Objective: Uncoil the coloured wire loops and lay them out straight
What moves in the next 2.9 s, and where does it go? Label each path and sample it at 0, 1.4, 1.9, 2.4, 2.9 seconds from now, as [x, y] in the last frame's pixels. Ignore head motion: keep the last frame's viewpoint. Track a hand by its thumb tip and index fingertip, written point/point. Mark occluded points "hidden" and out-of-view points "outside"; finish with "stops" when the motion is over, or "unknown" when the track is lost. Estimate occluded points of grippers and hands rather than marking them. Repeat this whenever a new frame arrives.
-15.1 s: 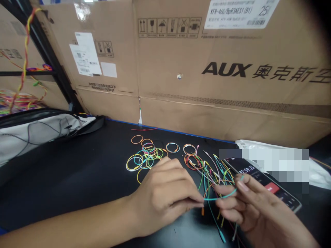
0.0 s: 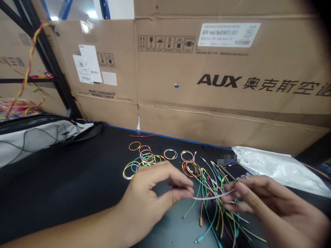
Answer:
pale pink wire: [213, 198] [213, 191] [213, 191] [213, 191] hidden
light blue wire loop: [171, 154] [171, 150] [170, 163] [199, 179] [212, 193]
pale orange wire loop: [170, 154] [170, 150] [169, 162] [173, 160] [173, 160]
left hand: [195, 193]/[194, 189] [174, 181]/[176, 160] [171, 168]/[173, 175] [184, 175]/[198, 179] [207, 213]/[212, 210]

